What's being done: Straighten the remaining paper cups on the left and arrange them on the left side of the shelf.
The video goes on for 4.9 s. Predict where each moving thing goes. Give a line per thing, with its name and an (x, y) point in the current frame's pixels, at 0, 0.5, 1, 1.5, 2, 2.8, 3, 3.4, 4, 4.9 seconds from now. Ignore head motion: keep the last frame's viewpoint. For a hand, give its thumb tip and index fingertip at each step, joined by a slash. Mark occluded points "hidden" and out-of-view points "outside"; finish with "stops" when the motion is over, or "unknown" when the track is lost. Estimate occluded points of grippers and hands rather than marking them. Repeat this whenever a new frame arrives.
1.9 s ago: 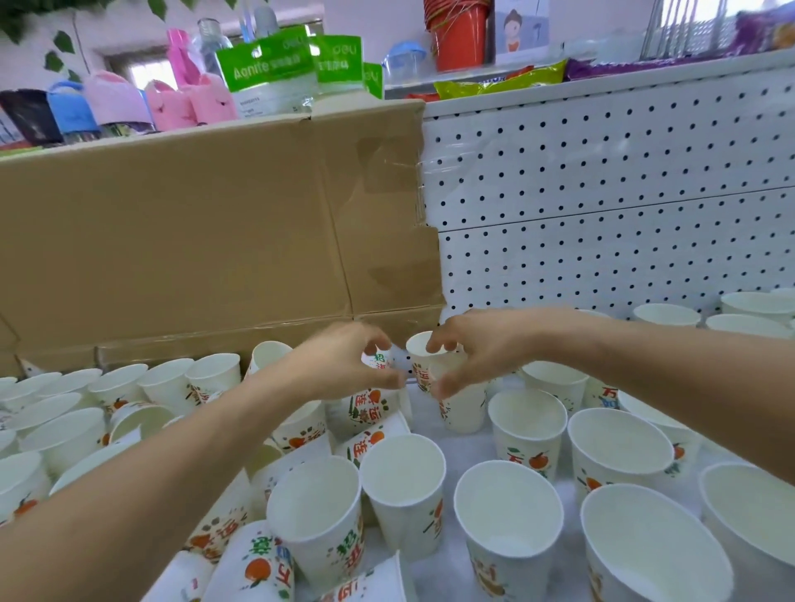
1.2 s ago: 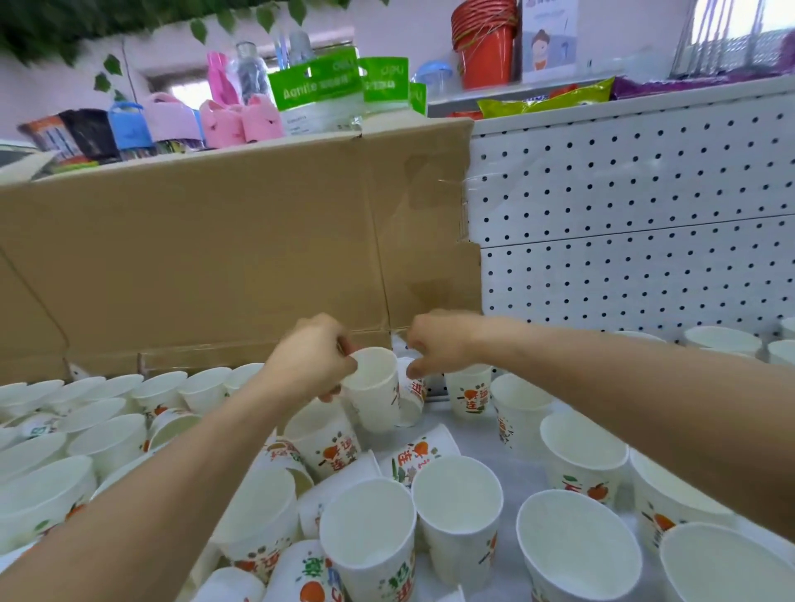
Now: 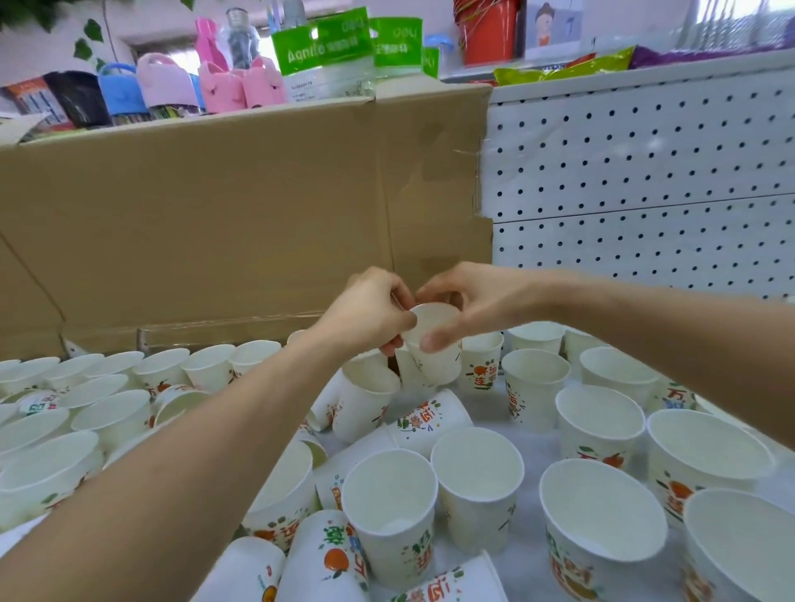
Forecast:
white printed paper cup: (435, 341) (444, 376) stops
white printed paper cup: (364, 397) (350, 414) (359, 409) hidden hidden hidden hidden hidden hidden hidden
white printed paper cup: (430, 422) (430, 422) (466, 413) (491, 421) (501, 426) (517, 435) (517, 435) (517, 435) (517, 435) hidden
white printed paper cup: (352, 462) (352, 462) (352, 462) (354, 460) (399, 428) (410, 441) (410, 441) (410, 441) (410, 441) hidden
white printed paper cup: (391, 513) (391, 513) (391, 513) (391, 513) (391, 513) (405, 519) (412, 517) (409, 536) hidden hidden
white printed paper cup: (600, 528) (600, 528) (600, 528) (600, 528) (600, 528) (601, 537) (609, 530) (642, 526) hidden hidden
white printed paper cup: (457, 583) (457, 583) (457, 583) (457, 583) (457, 583) (457, 583) (457, 583) outside (575, 577) outside
white printed paper cup: (325, 559) (325, 559) (325, 559) (325, 559) (325, 559) (325, 559) (325, 559) (325, 559) (430, 542) (226, 529)
left hand: (403, 317)/(410, 314) (379, 386)/(378, 380) (388, 389)/(405, 372) (383, 425)/(408, 432) (388, 411)/(399, 407) (431, 508)/(450, 492) (451, 493)/(461, 472) outside/(366, 545) (429, 543)/(439, 537) outside/(150, 549)
right hand: (416, 344)/(414, 318) (432, 338)/(455, 352) (457, 394)/(487, 400) (456, 400)/(473, 403) (475, 439)/(470, 430) (585, 546)/(606, 515) (587, 538)/(593, 502) outside outside outside

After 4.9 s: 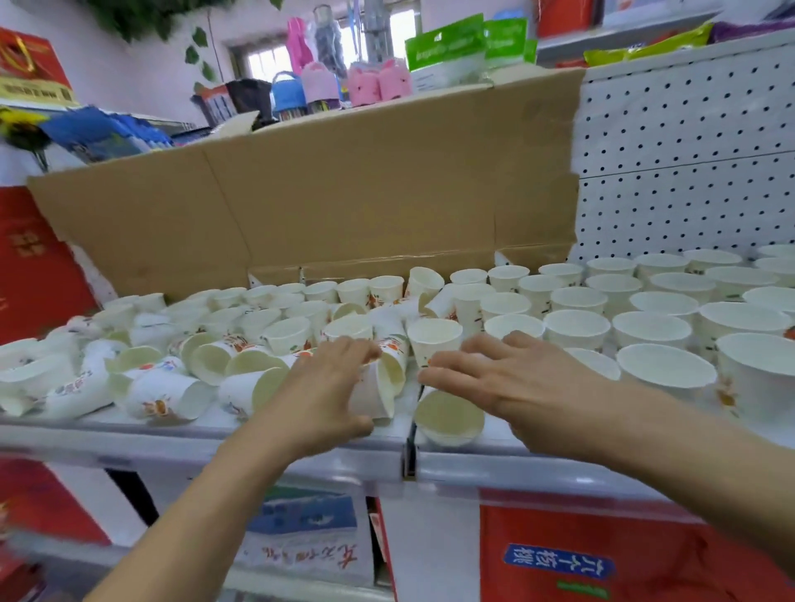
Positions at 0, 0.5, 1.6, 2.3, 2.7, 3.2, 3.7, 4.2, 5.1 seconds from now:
white printed paper cup: (450, 416) (452, 399) (547, 408) stops
white printed paper cup: (370, 387) (386, 380) (444, 393) stops
white printed paper cup: (393, 360) (393, 360) (393, 360) (373, 389) (374, 374) stops
white printed paper cup: hidden hidden hidden (419, 330) (424, 330) (462, 322) stops
white printed paper cup: hidden hidden hidden (395, 303) (395, 303) (395, 303) (395, 303) (409, 309) (379, 293)
left hand: (374, 412)/(386, 347) (388, 408)/(398, 345) (373, 350)/(378, 322) (391, 347)/(393, 347) (389, 290)/(385, 300) (398, 309)/(408, 294) (395, 273)/(399, 273) (410, 321)/(416, 293) (388, 299)/(381, 274)
right hand: (502, 399)/(414, 367) (474, 403)/(418, 368) (435, 346)/(419, 333) (437, 315)/(420, 311) (431, 316)/(415, 315) (461, 302)/(443, 321) (457, 276)/(465, 280) (446, 287)/(454, 278) (417, 286)/(437, 283)

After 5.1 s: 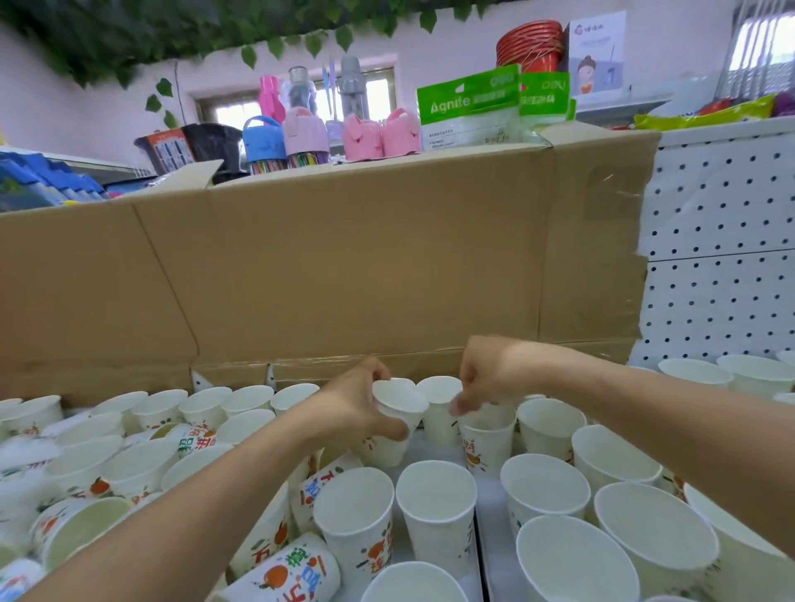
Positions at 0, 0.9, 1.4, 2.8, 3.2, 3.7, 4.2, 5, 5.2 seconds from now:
white printed paper cup: (436, 509) (436, 509) (458, 501) hidden hidden hidden hidden hidden hidden
white printed paper cup: (355, 521) (355, 521) (382, 504) hidden hidden hidden hidden hidden hidden
white printed paper cup: (393, 420) (405, 433) (405, 433) hidden hidden hidden hidden hidden hidden
white printed paper cup: (286, 575) (286, 575) (286, 575) (335, 590) outside outside stops
white printed paper cup: hidden hidden hidden outside outside outside (246, 540) (245, 549) (245, 549)
white printed paper cup: hidden hidden hidden (266, 554) (266, 554) (326, 493) (316, 502) (326, 509) (326, 509)
white printed paper cup: hidden hidden hidden hidden hidden hidden (254, 474) (279, 458) (285, 457)
white printed paper cup: hidden hidden hidden hidden hidden hidden hidden (339, 446) (351, 428)
left hand: (407, 432)/(392, 387) (365, 498)/(372, 416) (383, 508)/(390, 423) outside/(224, 588) outside (245, 530)/(259, 503) (248, 550)/(269, 526) (276, 469)/(288, 457) (284, 466)/(297, 457)
right hand: (452, 412)/(481, 408) (425, 496)/(396, 442) (421, 489)/(402, 426) outside/(297, 512) outside/(296, 540) (323, 468)/(347, 441) (327, 487)/(272, 461) (329, 423)/(320, 420) (341, 396)/(340, 399)

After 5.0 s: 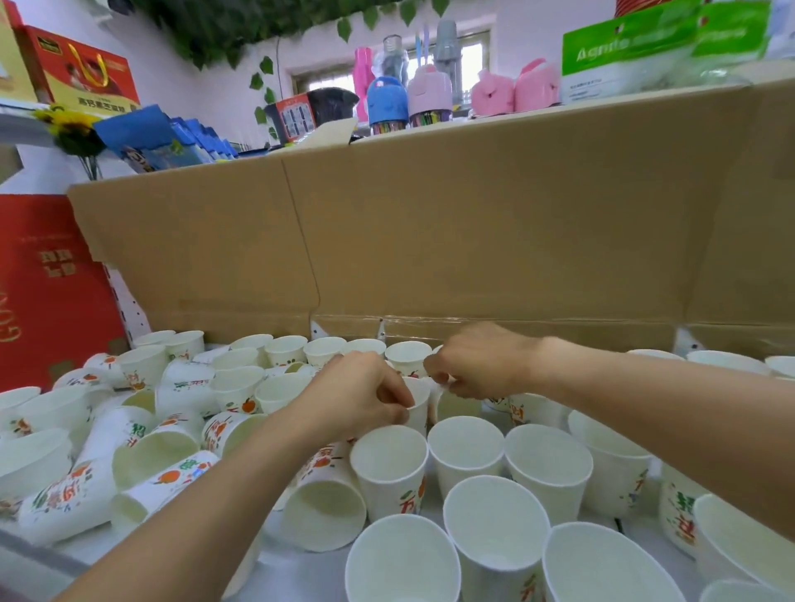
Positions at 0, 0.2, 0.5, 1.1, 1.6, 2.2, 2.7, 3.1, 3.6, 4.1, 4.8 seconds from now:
white printed paper cup: (462, 400) (475, 384) (481, 392) hidden hidden hidden hidden hidden hidden hidden hidden
white printed paper cup: (325, 499) (325, 499) (325, 499) (317, 496) (337, 463) (292, 464) (292, 464) (292, 464) (304, 460) (297, 472) hidden
white printed paper cup: hidden hidden (271, 459) (262, 468) (275, 453) (251, 445) (251, 445) (251, 445) (251, 445) (251, 445) hidden
white printed paper cup: (189, 543) (189, 543) (189, 543) (189, 543) (189, 543) (160, 538) (198, 520) (287, 561) (279, 560) stops
white printed paper cup: (161, 490) (161, 490) (161, 490) (161, 490) (161, 490) (161, 490) (170, 493) (228, 519) (190, 529) (212, 545) (212, 545)
white printed paper cup: hidden hidden hidden (26, 472) (26, 472) (26, 472) (26, 472) (26, 472) (26, 472) (26, 472) (13, 486)
left hand: (408, 410)/(416, 401) (414, 409)/(425, 403) (363, 353)/(373, 338) (279, 446)/(293, 423) (295, 414)/(312, 405) (115, 507)/(146, 458) (143, 455)/(173, 439) (206, 470)/(233, 454) (191, 501)/(224, 458) (210, 542)/(225, 436) outside
right hand: (452, 376)/(441, 373) (465, 353)/(462, 356) (457, 358)/(445, 344) (310, 476)/(305, 453) (325, 419)/(326, 413) (73, 582)/(147, 474) (150, 552)/(191, 438) outside/(285, 460) (323, 469)/(314, 462) (344, 456)/(304, 467) (23, 494)/(91, 468)

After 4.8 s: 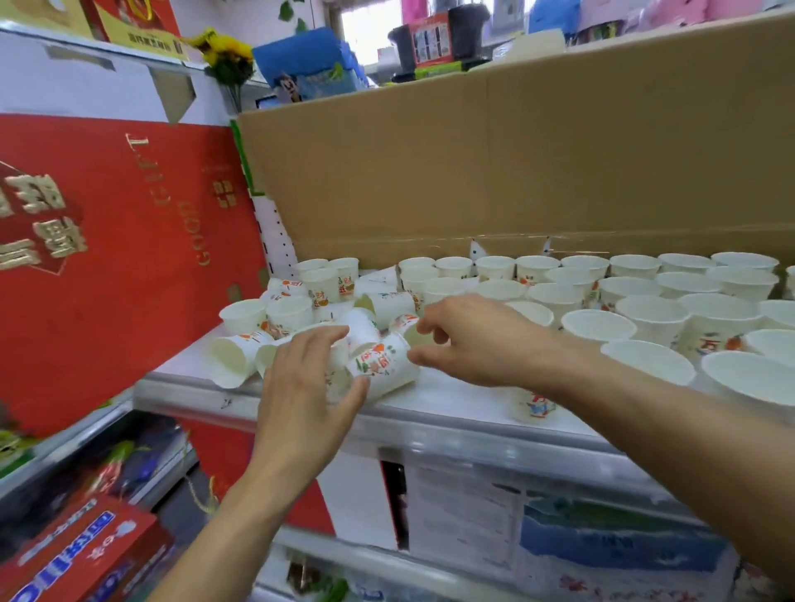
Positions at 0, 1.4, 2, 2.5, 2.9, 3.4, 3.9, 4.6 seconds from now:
white printed paper cup: (383, 365) hidden (537, 377) stops
white printed paper cup: (325, 360) (453, 363) stops
white printed paper cup: hidden (284, 367) (305, 357) (383, 358) stops
white printed paper cup: (238, 356) (238, 351) (265, 348) (313, 360) (305, 358) stops
white printed paper cup: hidden hidden hidden (395, 321) (408, 324) (414, 300) (406, 256) (416, 316)
white printed paper cup: hidden hidden hidden hidden hidden (455, 313) (455, 313) (469, 321)
left hand: (365, 376)/(347, 329) (252, 354)/(208, 319) (268, 350)/(276, 293) (321, 355)/(340, 313) (343, 304)/(349, 289) (373, 310)/(380, 289) (384, 271)/(378, 240) (425, 337)/(424, 292)
right hand: (405, 345)/(423, 335) (274, 346)/(273, 324) (310, 324)/(309, 329) (398, 329)/(397, 312) (393, 340)/(419, 318) (386, 301)/(401, 286) (391, 240)/(401, 244) (484, 330)/(463, 309)

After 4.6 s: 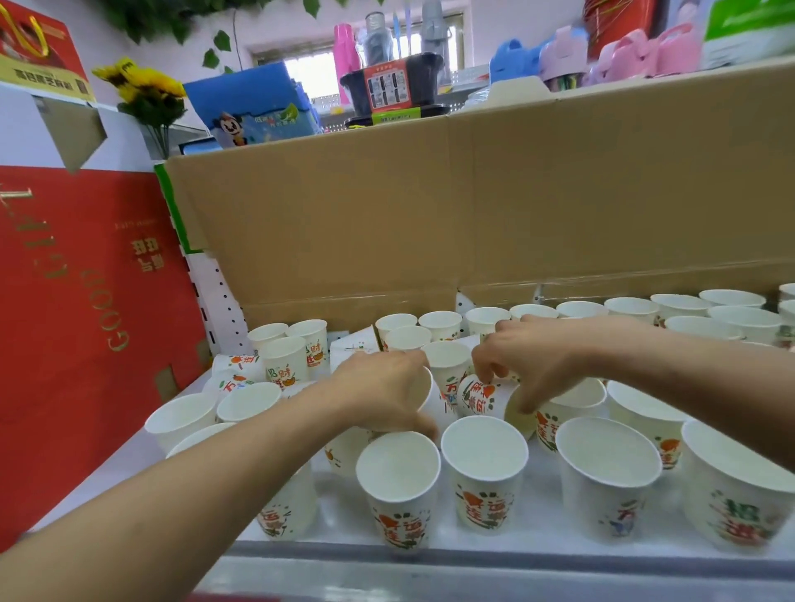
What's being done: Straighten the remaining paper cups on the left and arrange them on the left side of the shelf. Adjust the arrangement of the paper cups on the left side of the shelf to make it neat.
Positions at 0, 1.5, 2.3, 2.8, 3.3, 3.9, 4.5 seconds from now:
white printed paper cup: (236, 372) (236, 372) (256, 381) (247, 376) (229, 386) stops
left hand: (445, 429)/(429, 366) (216, 391)/(230, 387) (240, 378)/(229, 379) (229, 371)/(238, 357) (204, 326)/(197, 335) (216, 355)/(220, 334) (285, 326)/(288, 324)
right hand: (515, 411)/(482, 384) (361, 404)/(319, 377) (373, 395)/(347, 350) (320, 383)/(298, 378) (326, 398)/(293, 381) (307, 358)/(297, 370) (353, 310)/(348, 325)

